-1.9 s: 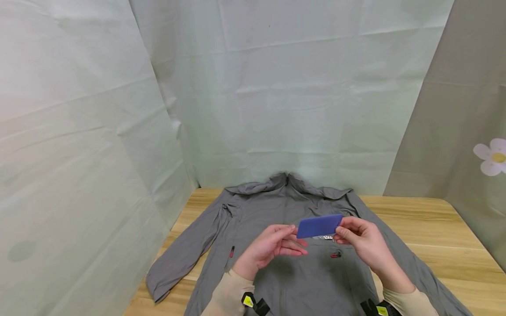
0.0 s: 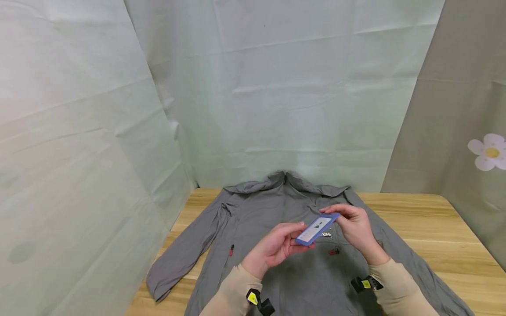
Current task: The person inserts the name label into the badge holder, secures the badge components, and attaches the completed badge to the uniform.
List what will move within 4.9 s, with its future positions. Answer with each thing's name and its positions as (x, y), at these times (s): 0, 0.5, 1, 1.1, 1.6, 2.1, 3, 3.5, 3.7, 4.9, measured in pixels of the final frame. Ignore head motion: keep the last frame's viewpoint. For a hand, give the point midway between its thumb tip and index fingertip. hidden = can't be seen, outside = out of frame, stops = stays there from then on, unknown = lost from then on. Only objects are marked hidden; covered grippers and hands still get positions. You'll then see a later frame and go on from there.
blue badge holder with ID card: (315, 229) (314, 234) (316, 237) (315, 237) (311, 235) (297, 226) stops
left hand: (300, 228) (301, 233) (302, 235) (302, 235) (297, 233) (284, 224) stops
right hand: (319, 213) (315, 216) (314, 216) (314, 216) (313, 214) (318, 216) (321, 235) (319, 234) (320, 235) (323, 231)

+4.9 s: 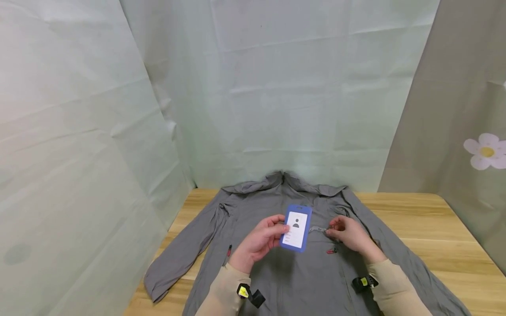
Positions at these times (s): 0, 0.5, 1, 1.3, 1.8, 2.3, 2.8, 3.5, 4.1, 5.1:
blue badge holder with ID card: (296, 228) (296, 229) (300, 232) (302, 237) (303, 241) (304, 241) (305, 243) (307, 246) stops
metal badge clip with clear strap: (322, 229) (325, 228) (329, 226) (329, 225) (330, 220) (332, 216) (328, 220) (326, 222) stops
left hand: (281, 226) (282, 227) (286, 231) (287, 236) (288, 240) (290, 240) (291, 240) (292, 242) stops
right hand: (321, 231) (322, 226) (327, 218) (326, 217) (329, 213) (333, 211) (327, 214) (324, 214) (322, 215) (319, 217)

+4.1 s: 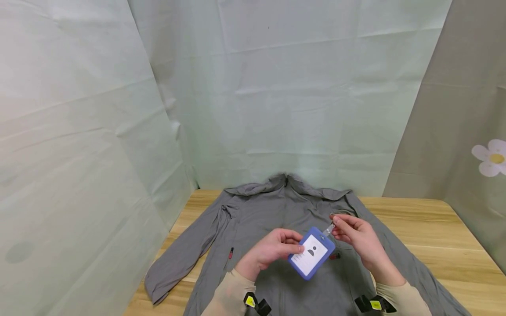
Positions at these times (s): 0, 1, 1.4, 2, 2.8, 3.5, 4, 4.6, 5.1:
blue badge holder with ID card: (311, 253) (310, 254) (310, 252) (309, 248) (308, 242) (300, 249) (297, 255) stops
metal badge clip with clear strap: (329, 229) (328, 230) (328, 232) (325, 231) (321, 232) (315, 235) (312, 239) stops
left hand: (297, 248) (297, 248) (296, 247) (294, 244) (291, 230) (295, 236) (295, 242) stops
right hand: (326, 219) (323, 221) (323, 221) (320, 223) (318, 225) (312, 229) (310, 230) stops

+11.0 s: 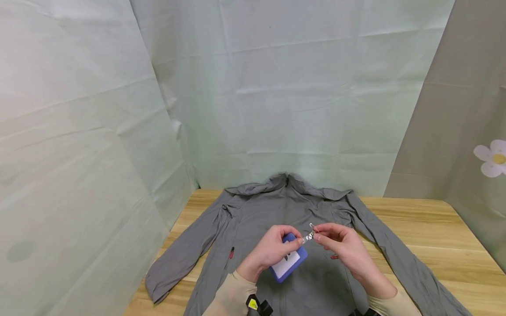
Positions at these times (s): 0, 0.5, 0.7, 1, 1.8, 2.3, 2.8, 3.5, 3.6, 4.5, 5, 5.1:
blue badge holder with ID card: (288, 259) (289, 258) (289, 258) (289, 258) (295, 259) (304, 252) (303, 256) (305, 261) (305, 262) (302, 267) stops

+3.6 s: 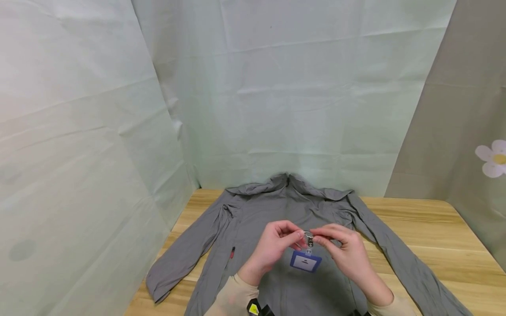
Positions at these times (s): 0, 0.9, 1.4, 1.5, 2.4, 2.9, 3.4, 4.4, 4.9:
blue badge holder with ID card: (306, 262) (303, 267) (304, 269) (305, 270) (305, 272) (305, 272) (306, 271) (309, 259) (310, 258)

